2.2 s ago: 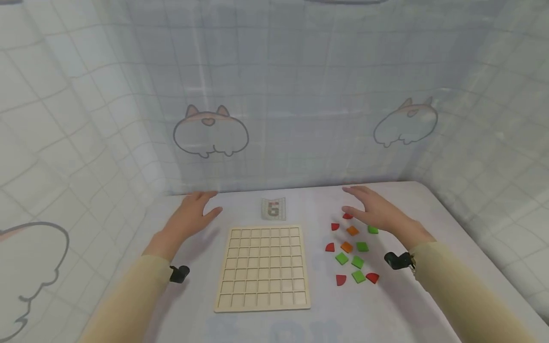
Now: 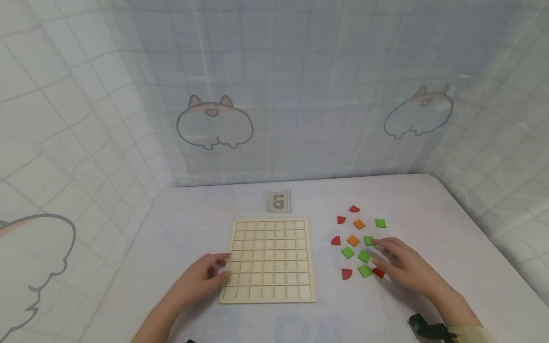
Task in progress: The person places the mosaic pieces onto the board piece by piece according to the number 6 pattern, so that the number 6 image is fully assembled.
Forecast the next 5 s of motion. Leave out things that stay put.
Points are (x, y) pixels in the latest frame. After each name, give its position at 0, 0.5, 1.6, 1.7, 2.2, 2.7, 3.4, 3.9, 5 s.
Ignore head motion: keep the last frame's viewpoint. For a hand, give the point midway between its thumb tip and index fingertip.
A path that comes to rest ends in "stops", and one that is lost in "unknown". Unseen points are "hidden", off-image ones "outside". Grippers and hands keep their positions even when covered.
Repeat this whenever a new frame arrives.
red quarter-circle tile: (378, 272) (378, 272) (379, 273) (379, 273) (379, 271) (382, 265) (337, 241) (312, 234) (284, 228)
left hand: (222, 267) (221, 275) (220, 275) (220, 275) (221, 275) (220, 275) (220, 277) stops
right hand: (366, 254) (370, 260) (373, 279) (372, 279) (372, 279) (374, 273) (331, 248) (302, 240) (272, 237)

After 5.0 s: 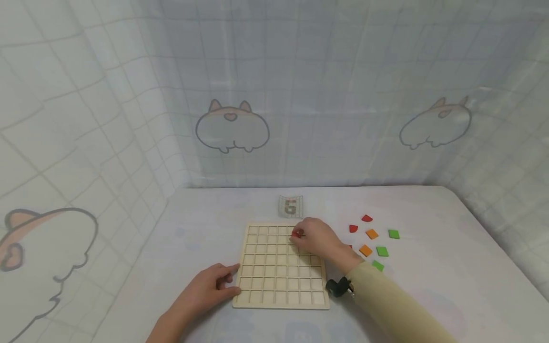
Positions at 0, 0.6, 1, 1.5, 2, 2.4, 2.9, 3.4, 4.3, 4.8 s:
orange square tile: (371, 233) (371, 233) (371, 233) (371, 233) (371, 233) (371, 233) (372, 234) (371, 234) (347, 231) (320, 232)
right hand: (284, 242) (280, 245) (284, 243) (306, 243) (340, 242) (358, 239) (363, 238) (365, 239) (341, 236) (312, 236)

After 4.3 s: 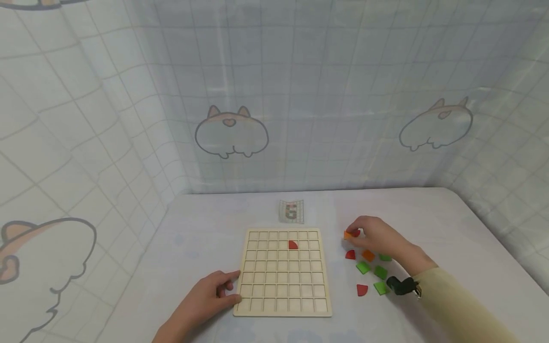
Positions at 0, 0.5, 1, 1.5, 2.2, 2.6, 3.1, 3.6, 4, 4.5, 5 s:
orange square tile: (349, 235) (321, 237) (300, 240) (286, 242) stops
right hand: (343, 240) (314, 241) (292, 245) (278, 246) (273, 249) (273, 250) (277, 246) (292, 243) (313, 241) (331, 248) (341, 255)

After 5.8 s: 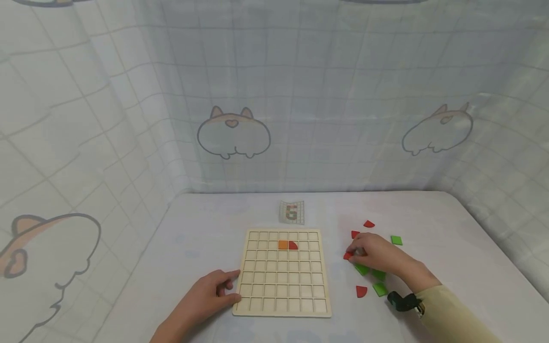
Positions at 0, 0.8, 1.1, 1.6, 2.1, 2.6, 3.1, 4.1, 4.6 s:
red quarter-circle tile: (348, 255) (329, 249) (316, 246) (300, 243) (285, 243) (275, 245) stops
right hand: (343, 261) (322, 253) (309, 250) (293, 247) (276, 247) (267, 249) (265, 250) (266, 248) (272, 245)

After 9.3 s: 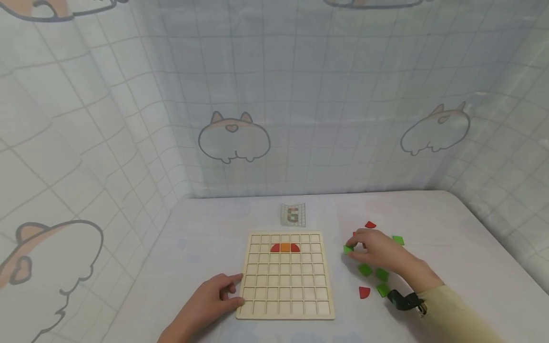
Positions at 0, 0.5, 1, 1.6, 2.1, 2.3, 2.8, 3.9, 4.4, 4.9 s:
green square tile: (348, 250) (324, 252) (306, 253) (289, 253) (279, 253) (278, 254) (275, 256) stops
right hand: (341, 256) (318, 258) (298, 259) (281, 259) (271, 260) (269, 261) (265, 262) (272, 264) (281, 259) (300, 255)

